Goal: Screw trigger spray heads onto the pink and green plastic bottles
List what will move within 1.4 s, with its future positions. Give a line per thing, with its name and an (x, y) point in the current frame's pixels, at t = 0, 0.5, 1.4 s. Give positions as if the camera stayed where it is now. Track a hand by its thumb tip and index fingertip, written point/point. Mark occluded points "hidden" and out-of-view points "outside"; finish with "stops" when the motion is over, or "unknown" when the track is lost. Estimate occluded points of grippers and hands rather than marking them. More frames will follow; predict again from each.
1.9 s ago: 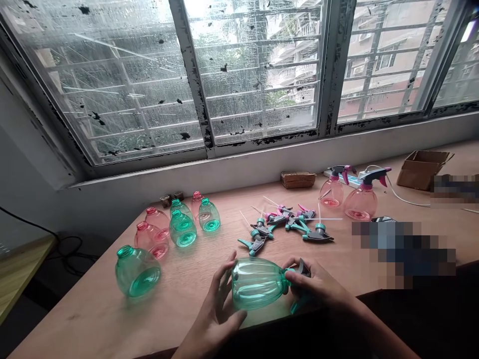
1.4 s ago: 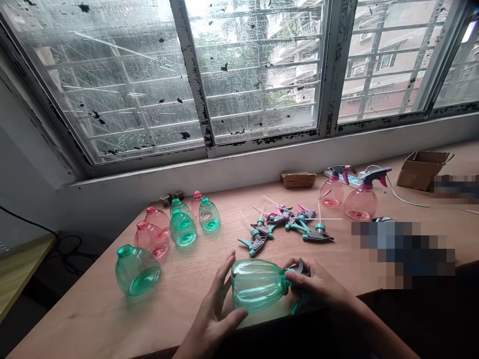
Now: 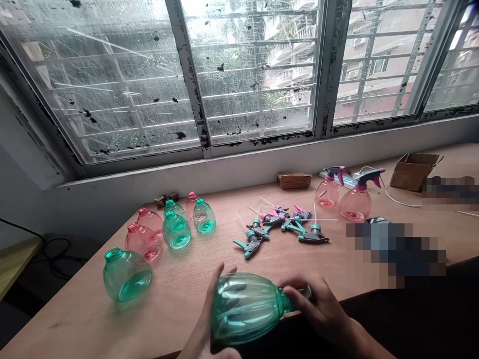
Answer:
green plastic bottle: (247, 310) (226, 329) (209, 302)
grey and teal trigger spray head: (301, 300) (282, 322) (282, 299)
left hand: (226, 348)/(221, 266) (218, 340)/(210, 288) (172, 300)/(194, 275)
right hand: (282, 293)/(278, 296) (265, 291)/(259, 315) (280, 276)/(252, 296)

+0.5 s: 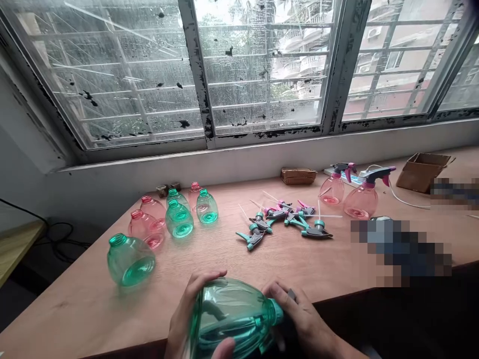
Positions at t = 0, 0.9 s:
green plastic bottle: (232, 318) (214, 291)
grey and teal trigger spray head: (287, 314) (288, 292)
left hand: (226, 329)/(217, 277) (177, 287)/(198, 264)
right hand: (271, 283)/(263, 306) (287, 269)/(257, 287)

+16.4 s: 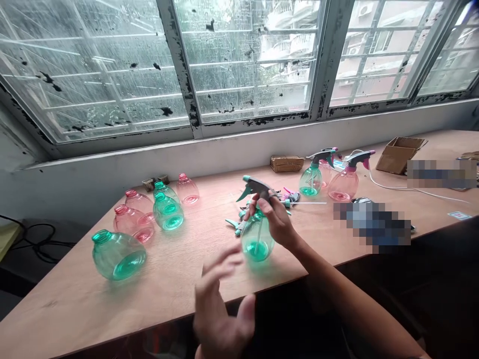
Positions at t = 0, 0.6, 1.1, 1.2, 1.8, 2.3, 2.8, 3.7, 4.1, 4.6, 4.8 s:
green plastic bottle: (257, 237) (245, 252) (240, 252) (241, 254) (243, 256) stops
grey and teal trigger spray head: (256, 189) (280, 209) (281, 232) (281, 233) (288, 234) (286, 240) (287, 236) stops
left hand: (257, 287)/(236, 250) (247, 277)/(233, 237) (233, 274)/(224, 236) (234, 274)/(224, 236) (237, 281)/(226, 238) (234, 273)/(220, 235) (236, 275)/(218, 236) (240, 288)/(220, 237) (237, 278)/(223, 237) stops
right hand: (259, 199)/(254, 203) (277, 217)/(272, 213) (271, 245)/(270, 235) (271, 247)/(270, 235) (270, 251)/(268, 236) (267, 255)/(267, 250) (270, 253)/(270, 246) (272, 251)/(274, 246) stops

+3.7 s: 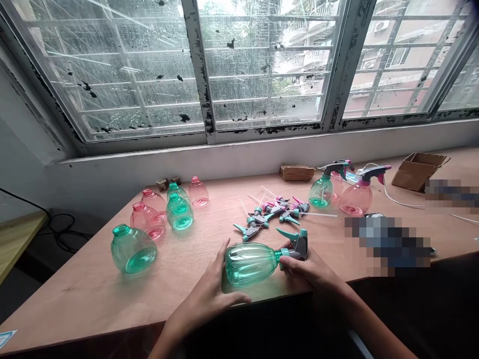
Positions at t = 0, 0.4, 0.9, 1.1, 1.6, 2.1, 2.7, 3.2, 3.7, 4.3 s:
left hand: (247, 293)/(229, 239) (244, 282)/(232, 240) (241, 278)/(231, 241) (243, 279)/(232, 240) (241, 279)/(228, 239) (241, 278)/(230, 239) (242, 281)/(232, 241) (240, 276)/(230, 241) (240, 276)/(226, 239) (241, 280)/(229, 241)

